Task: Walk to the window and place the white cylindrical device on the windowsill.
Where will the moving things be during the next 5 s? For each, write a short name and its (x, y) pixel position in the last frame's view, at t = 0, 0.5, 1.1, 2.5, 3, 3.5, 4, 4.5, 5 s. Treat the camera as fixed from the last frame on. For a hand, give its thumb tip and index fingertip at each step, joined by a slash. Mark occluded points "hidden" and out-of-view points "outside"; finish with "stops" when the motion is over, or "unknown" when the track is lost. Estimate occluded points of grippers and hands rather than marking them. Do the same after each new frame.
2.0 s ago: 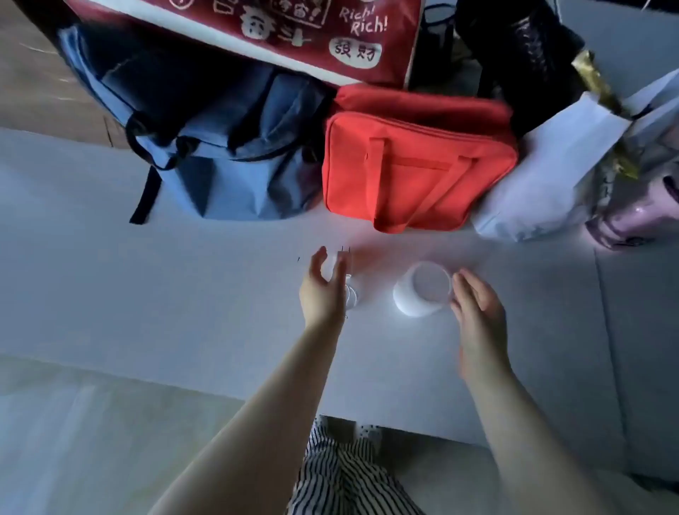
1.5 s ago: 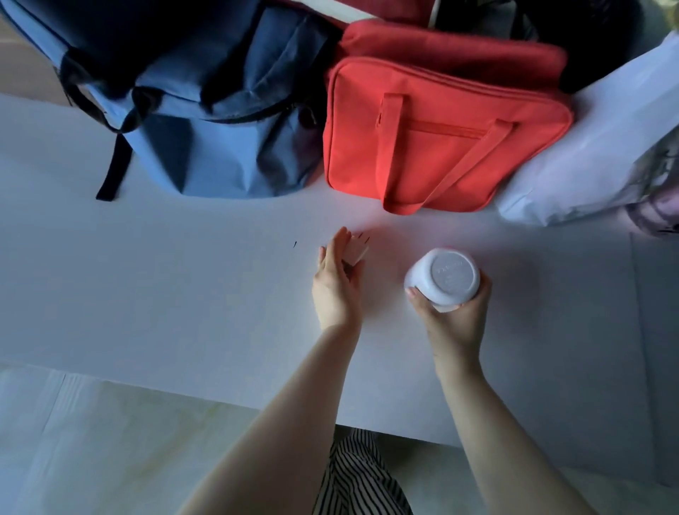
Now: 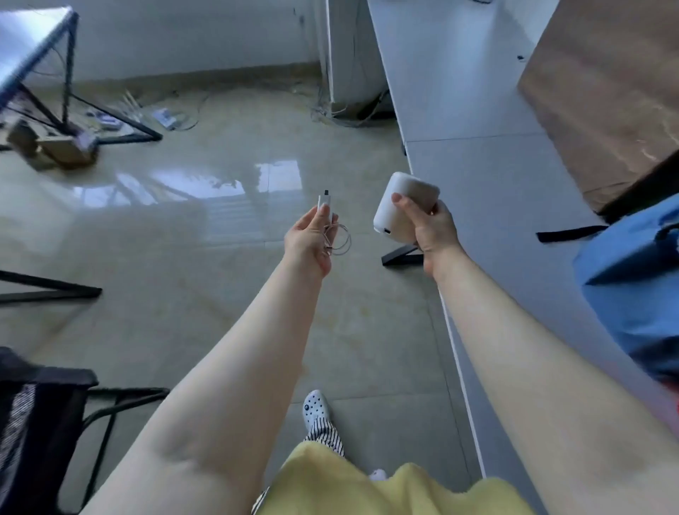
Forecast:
white charger with cable: (328, 216) (255, 170) (225, 107) (179, 10) outside outside outside outside outside
white cylindrical device: (405, 207) (314, 148) (273, 84) (215, 6) outside outside outside outside outside
left hand: (329, 208)/(327, 209) (255, 163)/(255, 167) (222, 98)/(224, 107) (179, 6)/(177, 8) outside outside outside outside outside
right hand: (392, 195)/(407, 194) (302, 138)/(317, 141) (260, 72)/(274, 79) outside/(219, 6) outside outside outside outside outside

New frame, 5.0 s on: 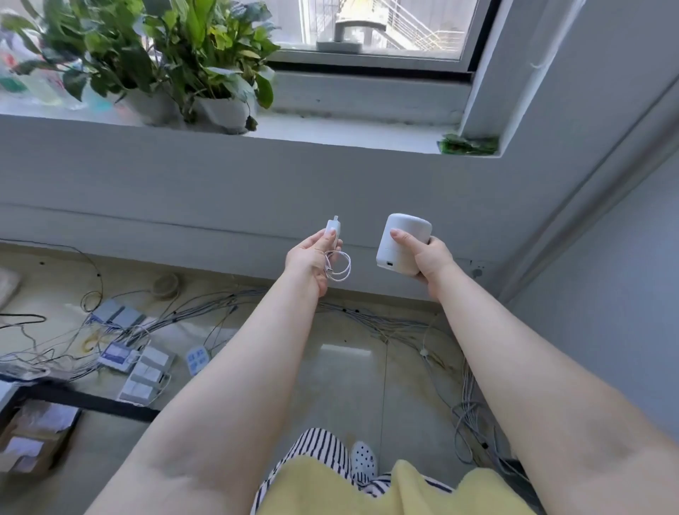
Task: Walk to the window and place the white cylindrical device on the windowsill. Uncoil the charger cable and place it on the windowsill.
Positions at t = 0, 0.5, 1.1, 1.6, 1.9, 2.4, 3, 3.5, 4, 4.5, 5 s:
white charger with cable: (334, 239) (334, 164) (316, 109) (313, 105) (314, 104) (313, 96) (310, 92) (311, 87) (314, 85) (307, 83) (310, 80)
white cylindrical device: (403, 243) (378, 136) (338, 59) (342, 57) (343, 52) outside stops
left hand: (336, 232)/(333, 233) (337, 159)/(333, 159) (318, 102)/(316, 108) (314, 99)/(309, 104) (316, 98)/(312, 102) (316, 89)/(313, 91) (315, 91)/(311, 91) (317, 87)/(314, 82) (317, 81)/(313, 75) (306, 74)/(310, 75) (308, 68)/(316, 66)
right hand: (392, 229)/(403, 236) (380, 153)/(392, 163) (351, 102)/(373, 103) (352, 114)/(374, 101) (350, 116)/(376, 95) (315, 100)/(318, 98) (323, 103)/(324, 103) (319, 99)/(322, 97) (315, 109)/(316, 103) (330, 89)/(324, 95) (313, 111)/(308, 107)

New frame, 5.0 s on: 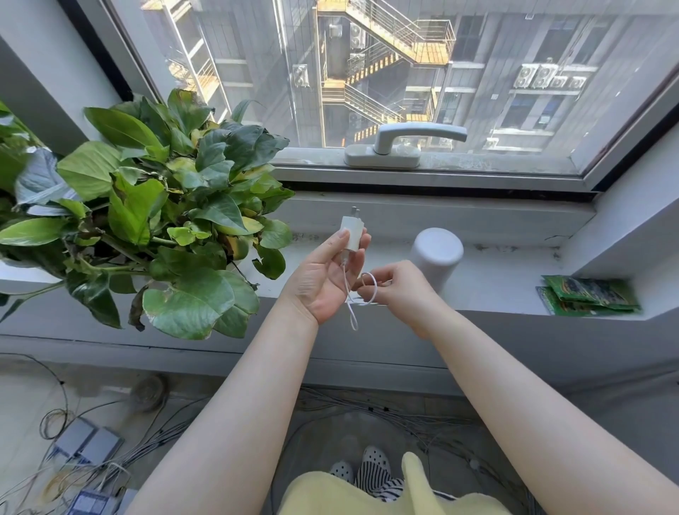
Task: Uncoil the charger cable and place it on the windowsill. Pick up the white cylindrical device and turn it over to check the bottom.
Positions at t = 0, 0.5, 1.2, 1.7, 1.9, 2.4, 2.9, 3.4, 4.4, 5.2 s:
white charger with cable: (352, 246) (342, 236) (337, 244) (313, 247) (327, 252) (334, 244) (327, 229) (335, 244) (349, 253) (347, 247)
left hand: (349, 231)/(362, 227) (338, 221)/(349, 216) (336, 229)/(348, 225) (312, 234)/(309, 229) (323, 234)/(332, 239) (328, 223)/(343, 231) (325, 223)/(326, 217) (339, 242)/(329, 240) (358, 253)/(334, 255) (382, 233)/(383, 234)
right hand: (358, 293)/(351, 291) (372, 267)/(357, 280) (390, 241)/(386, 234) (397, 229)/(391, 214) (384, 243)/(379, 238) (377, 269)/(366, 259) (393, 238)/(378, 230) (375, 229)/(362, 227) (378, 256)/(377, 245) (448, 260)/(457, 243)

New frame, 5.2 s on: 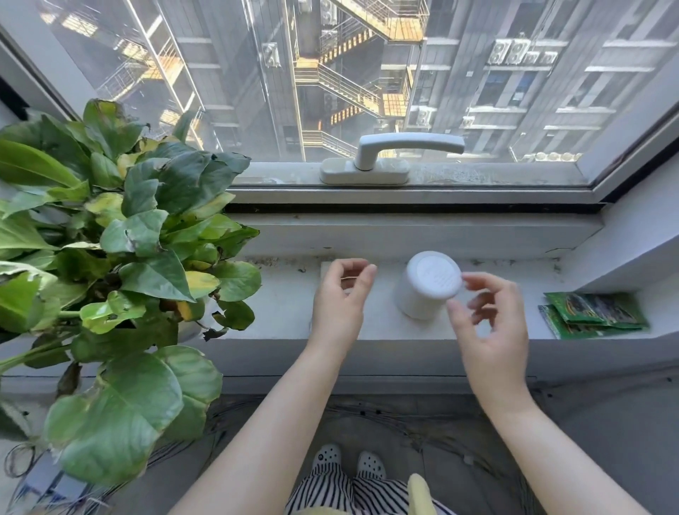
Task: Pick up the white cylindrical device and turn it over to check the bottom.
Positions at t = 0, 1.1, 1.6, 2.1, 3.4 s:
white cylindrical device: (426, 285) (412, 286) (406, 280) (411, 266) (396, 281)
left hand: (372, 266)/(372, 265) (415, 286)/(397, 268) (392, 254)/(393, 281) (378, 251)/(396, 277) (387, 264)/(378, 280)
right hand: (451, 302)/(460, 279) (418, 282)/(411, 264) (425, 258)/(399, 276) (431, 280)/(407, 265) (410, 267)/(401, 274)

